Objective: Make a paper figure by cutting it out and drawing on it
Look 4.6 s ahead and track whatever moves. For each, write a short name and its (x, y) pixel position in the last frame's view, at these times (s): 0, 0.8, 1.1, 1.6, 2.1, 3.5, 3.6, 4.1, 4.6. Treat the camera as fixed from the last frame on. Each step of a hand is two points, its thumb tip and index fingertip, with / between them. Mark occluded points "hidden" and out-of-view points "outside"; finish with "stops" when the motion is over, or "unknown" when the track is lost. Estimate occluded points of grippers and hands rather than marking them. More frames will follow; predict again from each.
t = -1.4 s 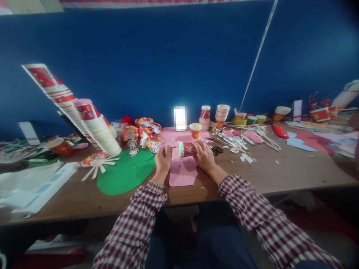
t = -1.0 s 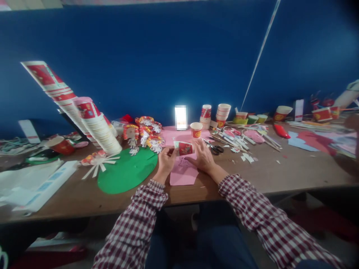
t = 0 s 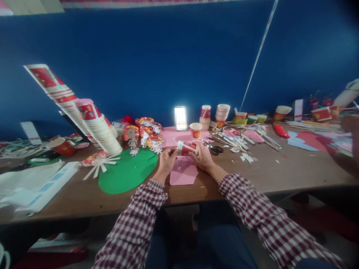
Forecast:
left hand: (179, 150)/(178, 151) (181, 151)/(180, 157) (186, 154)/(184, 156) (186, 144)/(182, 148) (184, 142)/(180, 147) (179, 145)/(178, 149) (178, 144)/(178, 149) (182, 147)/(180, 149) (177, 146)/(177, 143)
right hand: (189, 153)/(191, 144) (185, 160)/(189, 146) (185, 159)/(187, 146) (185, 150)/(185, 138) (182, 150)/(184, 139) (180, 157)/(183, 143) (180, 157)/(183, 143) (183, 155)/(187, 141) (184, 153)/(189, 143)

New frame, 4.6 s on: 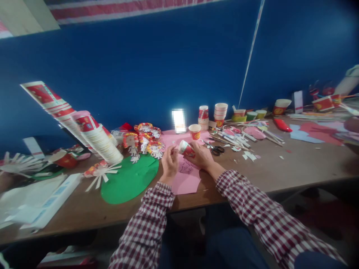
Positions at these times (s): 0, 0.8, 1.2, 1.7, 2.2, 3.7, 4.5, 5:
left hand: (177, 150)/(177, 147) (184, 153)/(181, 157) (181, 151)/(180, 155) (179, 151)/(179, 153) (181, 151)/(180, 148) (175, 150)/(179, 155) (176, 150)/(179, 154) (178, 150)/(179, 157)

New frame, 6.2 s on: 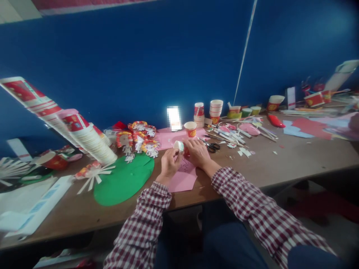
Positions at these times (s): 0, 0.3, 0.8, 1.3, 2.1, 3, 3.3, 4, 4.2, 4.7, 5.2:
left hand: (182, 152)/(180, 155) (180, 151)/(177, 156) (171, 149)/(173, 151) (176, 149)/(175, 154) (169, 148)/(174, 153) (176, 150)/(177, 154) (173, 149)/(174, 156) (176, 150)/(178, 154) (168, 149)/(173, 148) (177, 150)/(176, 153) (174, 148)/(176, 150)
right hand: (184, 153)/(183, 141) (182, 153)/(180, 144) (183, 155)/(180, 143) (183, 153)/(179, 144) (184, 154)/(181, 142) (184, 155)/(180, 144) (184, 156)/(180, 144) (185, 154)/(182, 142) (185, 152)/(185, 139) (181, 153)/(186, 137) (185, 145)/(187, 137)

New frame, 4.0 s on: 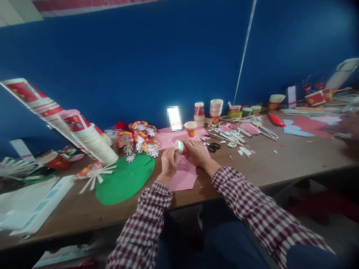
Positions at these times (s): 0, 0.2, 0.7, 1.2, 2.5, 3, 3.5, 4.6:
left hand: (177, 150)/(178, 153) (169, 149)/(173, 147) (177, 149)/(176, 152) (174, 147)/(177, 149) (181, 153)/(181, 150) (180, 152)/(180, 149) (182, 153)/(181, 152) (182, 155)/(182, 151)
right hand: (185, 153)/(182, 142) (185, 152)/(186, 139) (182, 153)/(186, 136) (186, 145)/(188, 137) (192, 138)/(192, 141) (189, 143)/(189, 140) stops

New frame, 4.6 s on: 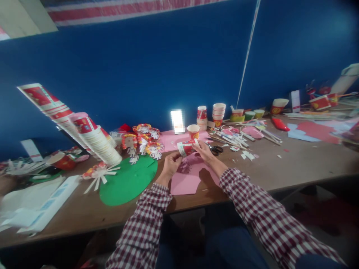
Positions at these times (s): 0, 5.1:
red and white paper cup: (187, 148) (173, 162)
black-handled scissors: (215, 149) (219, 159)
left hand: (185, 157)/(185, 154) (170, 169)/(169, 167)
right hand: (193, 144)/(193, 145) (219, 158)/(218, 157)

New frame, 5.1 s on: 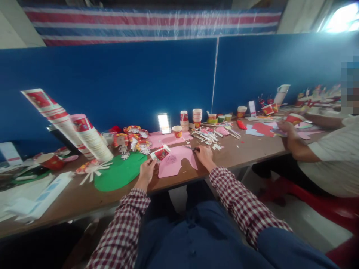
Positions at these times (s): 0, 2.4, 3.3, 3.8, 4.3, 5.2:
red and white paper cup: (160, 154) hidden (166, 149) (154, 149) (155, 147) (156, 143)
black-handled scissors: (195, 149) (181, 148) (178, 152) (177, 152) (171, 162) (168, 164)
right hand: (196, 150)/(196, 149) (176, 150)/(178, 147) (174, 155)/(176, 149) (173, 154)/(175, 150) (167, 163)/(167, 160) (164, 169)/(165, 167)

